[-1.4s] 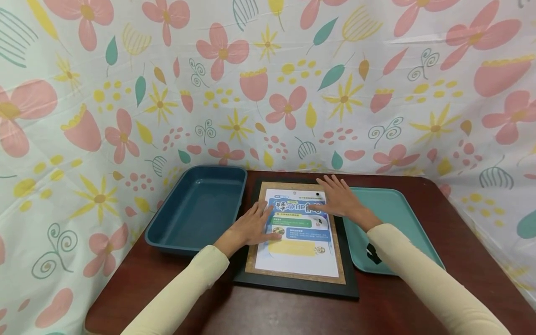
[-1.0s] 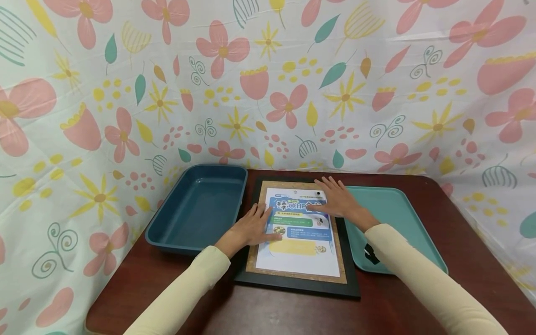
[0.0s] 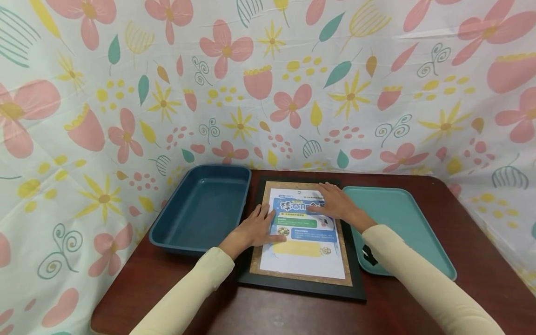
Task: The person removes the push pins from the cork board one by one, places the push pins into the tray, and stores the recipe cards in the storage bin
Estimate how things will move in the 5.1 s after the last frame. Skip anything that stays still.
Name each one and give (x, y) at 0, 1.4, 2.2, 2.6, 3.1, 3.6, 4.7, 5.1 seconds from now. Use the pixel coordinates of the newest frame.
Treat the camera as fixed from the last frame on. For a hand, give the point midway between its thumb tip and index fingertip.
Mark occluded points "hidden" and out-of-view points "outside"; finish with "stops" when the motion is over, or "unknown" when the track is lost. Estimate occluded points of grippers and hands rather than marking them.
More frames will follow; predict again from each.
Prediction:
right hand: (318, 197) (315, 195) (313, 194) stops

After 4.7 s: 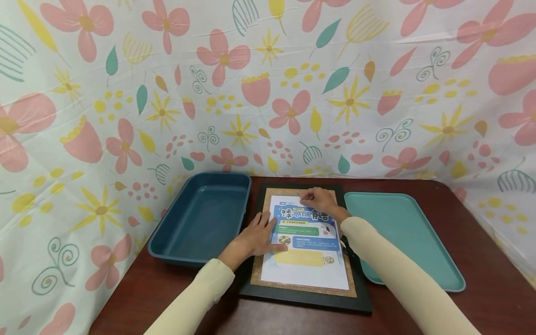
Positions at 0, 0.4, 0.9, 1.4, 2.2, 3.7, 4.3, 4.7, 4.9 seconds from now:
white push pin: (301, 199) (301, 199) (301, 199) (302, 200) (303, 198) (323, 193) (333, 192) (339, 193) (343, 193)
right hand: (310, 200) (310, 200) (310, 201) (309, 201) (310, 201) (332, 195) (343, 194) (350, 193) (353, 194)

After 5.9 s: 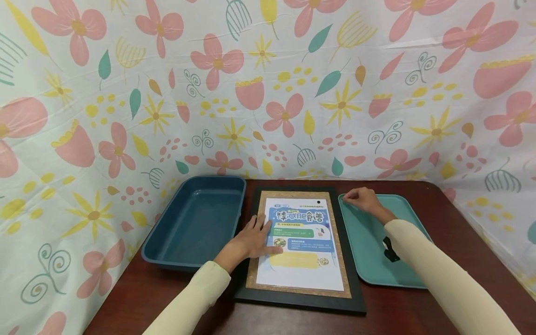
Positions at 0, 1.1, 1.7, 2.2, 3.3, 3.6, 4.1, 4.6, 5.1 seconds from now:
right hand: (354, 200) (355, 200) (353, 199) (349, 198) (341, 198) (338, 199) (335, 200) (333, 201) (329, 201)

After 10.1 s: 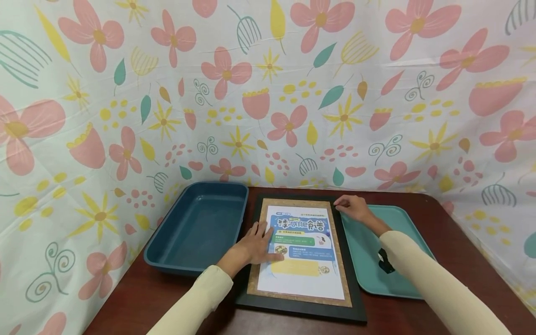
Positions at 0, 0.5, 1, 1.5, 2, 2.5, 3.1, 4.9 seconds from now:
black push pin: (335, 206) (340, 208) (343, 211) (345, 213) (346, 215) (346, 215) (347, 215) hidden
right hand: (345, 206) (350, 208) (353, 211) (355, 213) (356, 214) (356, 215) (356, 215) (341, 221)

